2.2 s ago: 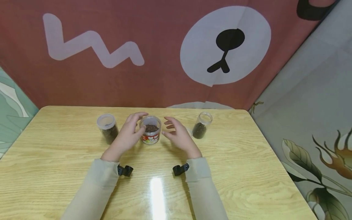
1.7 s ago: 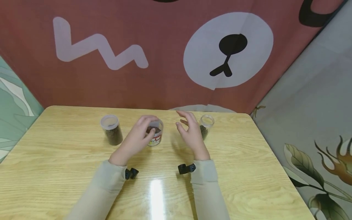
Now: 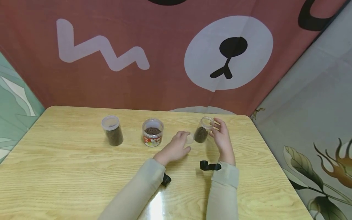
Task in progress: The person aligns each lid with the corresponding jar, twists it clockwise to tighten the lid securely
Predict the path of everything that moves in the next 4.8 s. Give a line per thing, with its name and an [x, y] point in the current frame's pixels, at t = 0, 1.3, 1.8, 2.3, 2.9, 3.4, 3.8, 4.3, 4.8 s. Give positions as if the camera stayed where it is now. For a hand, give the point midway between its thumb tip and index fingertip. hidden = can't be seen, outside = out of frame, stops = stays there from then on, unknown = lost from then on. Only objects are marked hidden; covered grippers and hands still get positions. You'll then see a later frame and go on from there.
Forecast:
small clear jar with dark contents: [203, 130] [202, 129] [203, 129] [203, 129] [202, 128] [200, 128] [198, 128] [196, 129] [191, 132]
translucent round plastic lid: [189, 139] [191, 139] [192, 141] [191, 143] [192, 144] [190, 144] [187, 142] [184, 138] [173, 129]
left hand: [192, 139] [193, 138] [194, 141] [194, 144] [194, 144] [191, 144] [190, 142] [189, 138] [177, 128]
right hand: [216, 122] [207, 125] [206, 126] [206, 126] [205, 126] [203, 126] [200, 126] [199, 128] [194, 131]

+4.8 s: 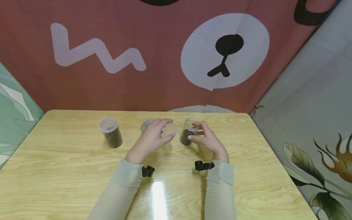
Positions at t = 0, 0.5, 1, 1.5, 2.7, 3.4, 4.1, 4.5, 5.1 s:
small clear jar with dark contents: [189, 132] [185, 135] [181, 137] [176, 140] stops
translucent round plastic lid: [170, 130] [166, 127] [165, 126] [164, 125] [171, 123] [175, 126] [176, 128] [177, 131] [177, 132]
left hand: [175, 128] [171, 125] [172, 124] [171, 122] [171, 126] [173, 131] [175, 133] [176, 135] [176, 136]
right hand: [192, 131] [189, 136] [186, 138] [180, 141] stops

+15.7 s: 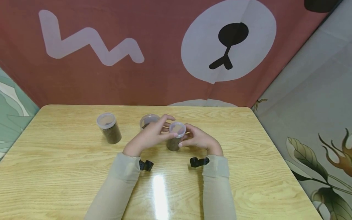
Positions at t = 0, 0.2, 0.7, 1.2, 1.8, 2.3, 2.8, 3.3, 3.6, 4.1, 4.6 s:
small clear jar with dark contents: [175, 137] [175, 137] [175, 137] [175, 138] [175, 137] [175, 137] [177, 135] [178, 131] [178, 130] [178, 128] [179, 127]
translucent round plastic lid: [178, 128] [177, 128] [178, 128] [177, 128] [177, 129] [178, 128] [179, 125] [180, 123] [180, 121] [180, 118] [180, 118]
right hand: [179, 139] [179, 139] [179, 138] [179, 139] [179, 139] [179, 138] [181, 136] [184, 135] [183, 133] [183, 131] [183, 130]

